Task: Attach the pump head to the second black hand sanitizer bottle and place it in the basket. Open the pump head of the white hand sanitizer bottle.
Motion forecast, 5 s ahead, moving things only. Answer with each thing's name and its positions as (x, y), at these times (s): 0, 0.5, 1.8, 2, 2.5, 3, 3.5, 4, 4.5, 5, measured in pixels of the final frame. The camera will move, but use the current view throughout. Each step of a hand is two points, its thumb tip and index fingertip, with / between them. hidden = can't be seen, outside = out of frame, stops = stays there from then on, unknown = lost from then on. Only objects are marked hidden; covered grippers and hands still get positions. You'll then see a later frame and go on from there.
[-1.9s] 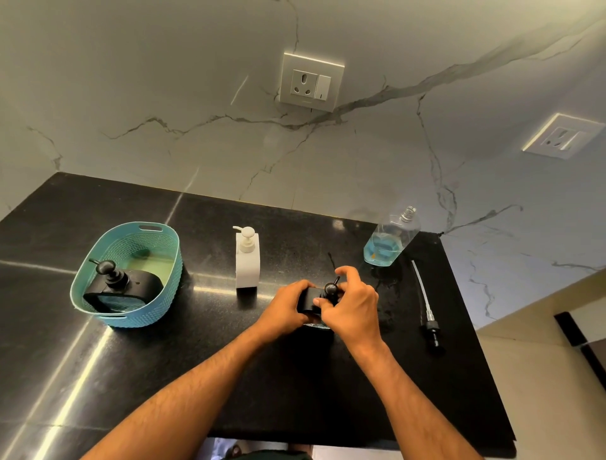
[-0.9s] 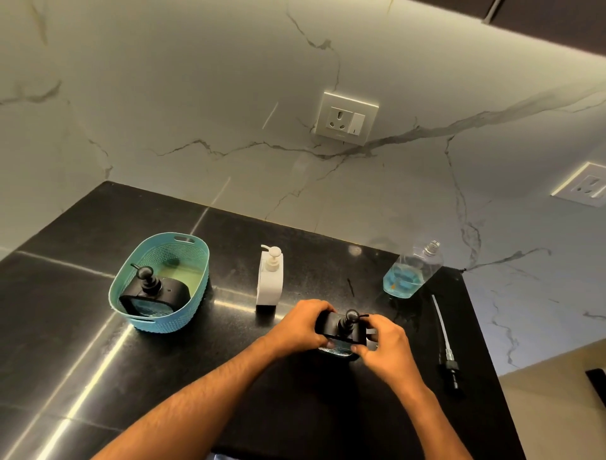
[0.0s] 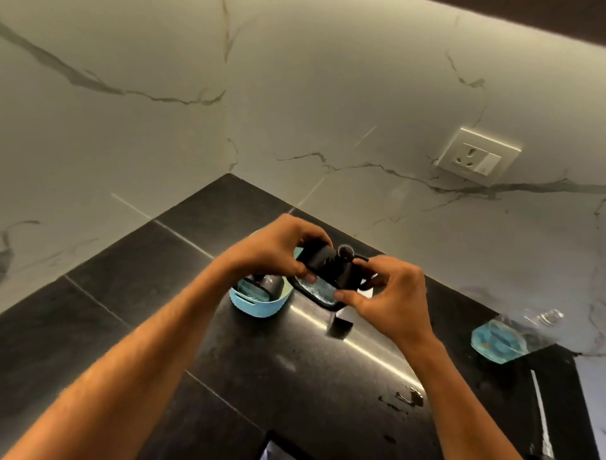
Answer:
black pump dispenser bottle: (331, 275) (281, 228) (270, 259) (271, 258) (274, 263) stops
white dispenser bottle: (355, 297) (355, 297) (355, 297) (355, 297) (355, 297) (355, 297) (357, 296) (361, 297) (388, 313) (410, 332)
white pump head with tube: (369, 276) (369, 276) (369, 276) (369, 276) (369, 276) (369, 276) (364, 276) (370, 278) (400, 294) (431, 315)
left hand: (310, 277)/(330, 249) (263, 231)/(279, 210) (249, 257)/(268, 252) (249, 255)/(269, 249) (291, 210)/(303, 192) (373, 299)/(352, 264) (374, 315)/(356, 295) (370, 312)/(360, 296) (397, 329)/(388, 308) (412, 346)/(411, 323)
right hand: (337, 296)/(348, 272) (285, 239)/(295, 223) (278, 274)/(282, 258) (276, 274)/(282, 259) (306, 241)/(317, 230) (389, 295)/(395, 277) (376, 308)/(379, 284) (373, 308)/(380, 286) (403, 318)/(414, 305) (414, 323)/(433, 323)

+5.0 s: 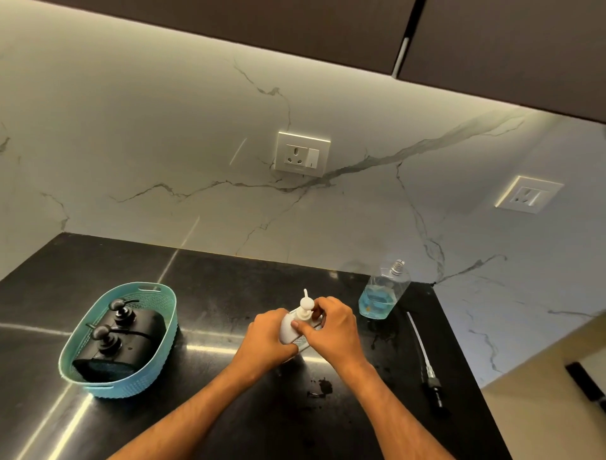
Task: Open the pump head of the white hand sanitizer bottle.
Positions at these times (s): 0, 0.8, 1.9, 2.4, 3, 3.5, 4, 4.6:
white dispenser bottle: (297, 330) (308, 338) (306, 336) (308, 339) (310, 336) (307, 335) (302, 341) (299, 341)
white pump head with tube: (305, 308) (320, 316) (316, 316) (318, 319) (331, 315) (365, 313) (358, 379) (355, 386)
left hand: (300, 345)/(294, 323) (310, 353)/(308, 323) (308, 351)/(306, 321) (309, 353)/(308, 322) (307, 351)/(307, 322) (296, 346)/(299, 320) (288, 348)/(297, 323) (293, 352)/(294, 325)
right hand: (292, 323)/(308, 314) (311, 328)/(314, 313) (306, 326)/(309, 308) (309, 330)/(311, 313) (326, 325)/(325, 305) (355, 317)/(363, 307) (347, 387)/(361, 384) (340, 390)/(356, 373)

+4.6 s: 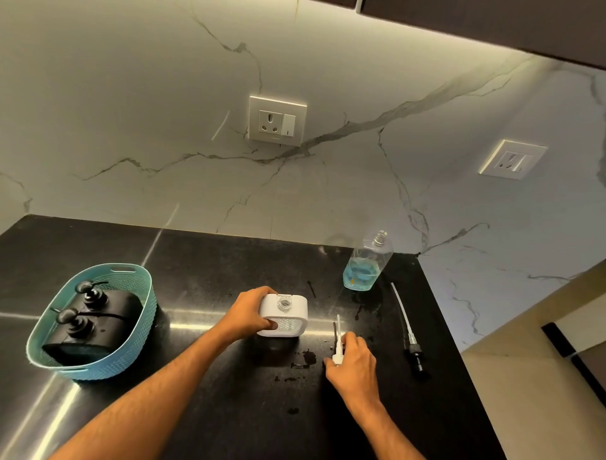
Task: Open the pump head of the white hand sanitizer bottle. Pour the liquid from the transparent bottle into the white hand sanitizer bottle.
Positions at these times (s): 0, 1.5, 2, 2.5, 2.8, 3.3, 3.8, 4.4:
white dispenser bottle: (282, 316) (302, 277) (304, 272) (293, 284) (290, 285) (279, 276) (273, 274) (271, 274)
transparent bottle of blue liquid: (366, 263) (377, 252) (386, 239) (363, 250) (343, 258) (322, 262) (323, 270) (319, 271)
left hand: (276, 326)/(276, 300) (302, 285)/(294, 264) (303, 280)/(295, 257) (295, 292)/(283, 271) (292, 293)/(280, 271) (292, 292)/(268, 278) (287, 287)/(270, 263) (288, 292)/(268, 265)
right hand: (323, 360)/(339, 344) (358, 274)/(371, 255) (361, 262)/(380, 240) (349, 277)/(370, 253) (340, 279)/(359, 256) (331, 283)/(348, 254) (329, 287)/(337, 252) (324, 290)/(328, 253)

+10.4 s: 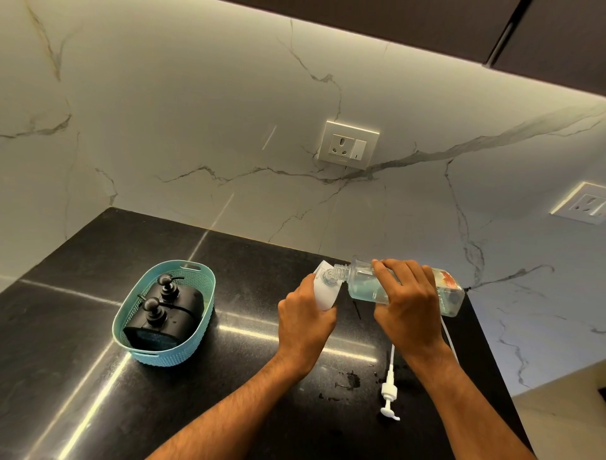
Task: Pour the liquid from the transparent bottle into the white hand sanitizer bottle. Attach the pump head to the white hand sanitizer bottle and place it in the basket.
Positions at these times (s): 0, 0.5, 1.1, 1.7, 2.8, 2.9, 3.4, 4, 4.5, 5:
white dispenser bottle: (326, 287) (326, 286) (331, 279) (351, 307) (337, 323) stops
white pump head with tube: (389, 390) (389, 390) (389, 390) (389, 390) (389, 390) (389, 390) (389, 390) (388, 389) (392, 383) (393, 317)
left hand: (340, 302)/(321, 273) (340, 302)/(322, 273) (338, 292)/(329, 267) (351, 316)/(351, 291) (330, 331)/(336, 309) (330, 331)/(336, 308) (329, 332)/(332, 302) (329, 333)/(324, 300) (339, 332)/(333, 296) (336, 326)/(333, 300)
right hand: (381, 303)/(382, 267) (381, 303)/(382, 267) (380, 295)/(399, 271) (403, 292)/(415, 268) (400, 298)/(410, 272) (400, 299)/(410, 272) (409, 312)/(436, 293) (381, 371)/(401, 362) (391, 393)/(400, 380) (385, 324)/(394, 310)

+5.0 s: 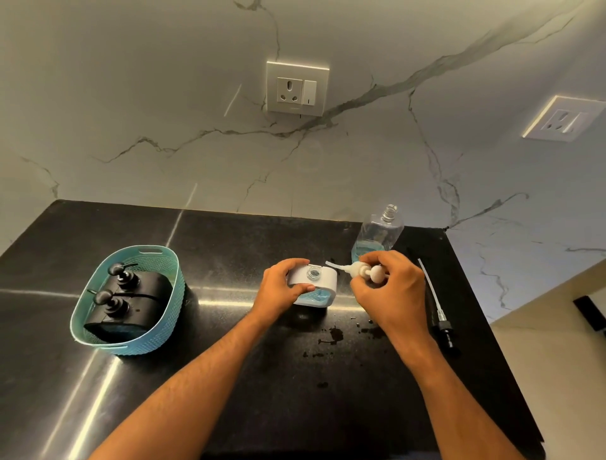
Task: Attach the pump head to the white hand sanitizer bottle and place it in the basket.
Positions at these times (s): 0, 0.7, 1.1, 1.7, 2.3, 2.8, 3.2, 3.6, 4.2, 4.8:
white pump head with tube: (362, 270) (318, 257) (315, 267) stops
right hand: (354, 278)/(362, 263) (314, 267)/(319, 254) (308, 275)/(315, 265) (305, 280)/(316, 260) (310, 280)/(315, 262) (308, 278)/(313, 262) (300, 277)/(320, 266) (308, 278)/(309, 262) (309, 281)/(315, 267) (304, 282)/(318, 262)

